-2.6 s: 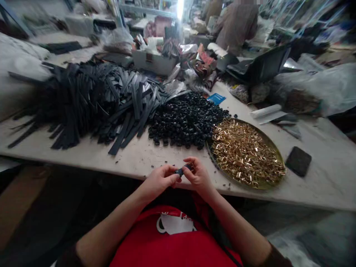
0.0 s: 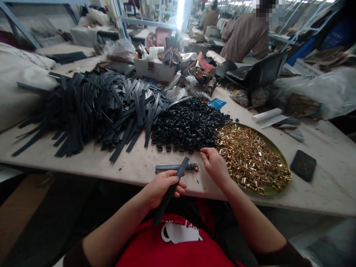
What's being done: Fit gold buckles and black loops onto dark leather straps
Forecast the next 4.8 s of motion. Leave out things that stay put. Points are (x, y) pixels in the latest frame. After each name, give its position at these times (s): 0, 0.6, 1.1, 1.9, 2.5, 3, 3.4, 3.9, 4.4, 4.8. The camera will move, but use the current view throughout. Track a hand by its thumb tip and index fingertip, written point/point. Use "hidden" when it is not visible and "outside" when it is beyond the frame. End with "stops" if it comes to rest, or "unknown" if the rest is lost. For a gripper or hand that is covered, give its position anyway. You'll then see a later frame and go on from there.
dark leather strap: (171, 190) (175, 178) (185, 172) (188, 166) (189, 171) (191, 183) (187, 182) (187, 168) (189, 176) (192, 172)
small black loop: hidden hidden (200, 159) (198, 160) (198, 166) (197, 175) (192, 182) (191, 165) (193, 172) hidden
gold buckle: hidden hidden hidden hidden hidden hidden hidden hidden (224, 148) (202, 164)
left hand: (181, 179)/(184, 175) (183, 172)/(186, 169) (189, 170)/(188, 179) (188, 166)/(185, 177) unknown
right hand: (201, 154)/(199, 152) (208, 155)/(206, 155) (202, 156)/(200, 155) (203, 158)/(198, 155) (203, 163)/(196, 161) (206, 170)/(194, 167) (198, 178)/(191, 172) (219, 157)/(217, 158) (223, 148)/(224, 149) (207, 163)/(203, 162)

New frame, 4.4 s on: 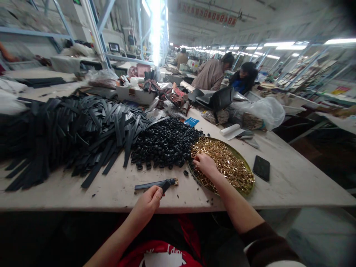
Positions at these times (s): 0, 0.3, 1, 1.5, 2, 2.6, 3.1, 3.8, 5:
dark leather strap: (161, 190) (162, 185) (149, 179) (155, 183) (155, 201) (159, 197) (157, 196) (163, 197) (164, 187)
gold buckle: (195, 161) (171, 177) (157, 179) (164, 180) (162, 195) (165, 192) (156, 194) (175, 184) (169, 183)
left hand: (162, 188)/(162, 197) (163, 186)/(163, 193) (156, 180)/(155, 182) (158, 184)/(160, 189) (161, 201)/(163, 203) (161, 200)/(159, 207) (158, 197)/(157, 204) (165, 199)/(167, 197) (169, 185)/(170, 193)
right hand: (194, 161)/(195, 162) (174, 175)/(173, 175) (158, 185)/(158, 176) (164, 180)/(165, 178) (163, 194)/(164, 195) (164, 191)/(165, 195) (160, 195)/(160, 197) (178, 181)/(175, 187) (170, 181)/(169, 184)

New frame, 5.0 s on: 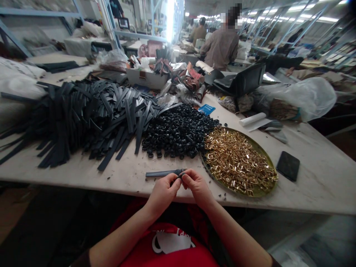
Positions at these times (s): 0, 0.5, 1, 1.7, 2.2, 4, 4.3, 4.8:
dark leather strap: (176, 179) (178, 191) (174, 196) (173, 187) (176, 209) (163, 212) (164, 180) (155, 177)
gold buckle: (181, 175) (182, 186) hidden hidden hidden hidden hidden hidden
left hand: (182, 178)/(183, 186) (180, 193)/(185, 193) (175, 193)/(171, 187) (176, 193)/(180, 186) (181, 217)/(183, 207) (170, 200)/(170, 204) (164, 179)/(161, 186) (131, 136)/(132, 135)
right hand: (183, 173)/(181, 177) (185, 183)/(180, 185) (180, 187)/(177, 190) (178, 181)/(179, 179) (178, 208)/(177, 212) (171, 194)/(168, 194) (170, 171)/(168, 174) (170, 166)/(168, 167)

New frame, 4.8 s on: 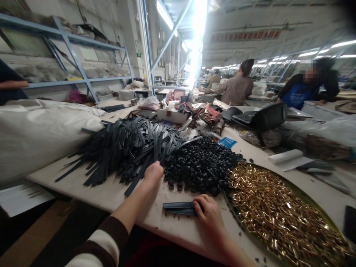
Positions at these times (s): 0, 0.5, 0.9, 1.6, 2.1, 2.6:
dark leather strap: (182, 212) (184, 225) stops
dark leather strap: (156, 159) (190, 241) (191, 231) (180, 235) (197, 217) (209, 227)
small black loop: hidden hidden hidden (206, 193) (207, 211) (216, 227)
left hand: (162, 167)/(162, 166) (191, 244)/(191, 245) (183, 237)/(178, 238) (189, 213)/(194, 214) (199, 220)/(201, 228) (208, 227)/(208, 223)
right hand: (196, 203)/(194, 203) (211, 203)/(209, 200) (221, 219)/(221, 214) (209, 195)/(207, 196) (211, 210)/(207, 206) (208, 236)/(207, 218)

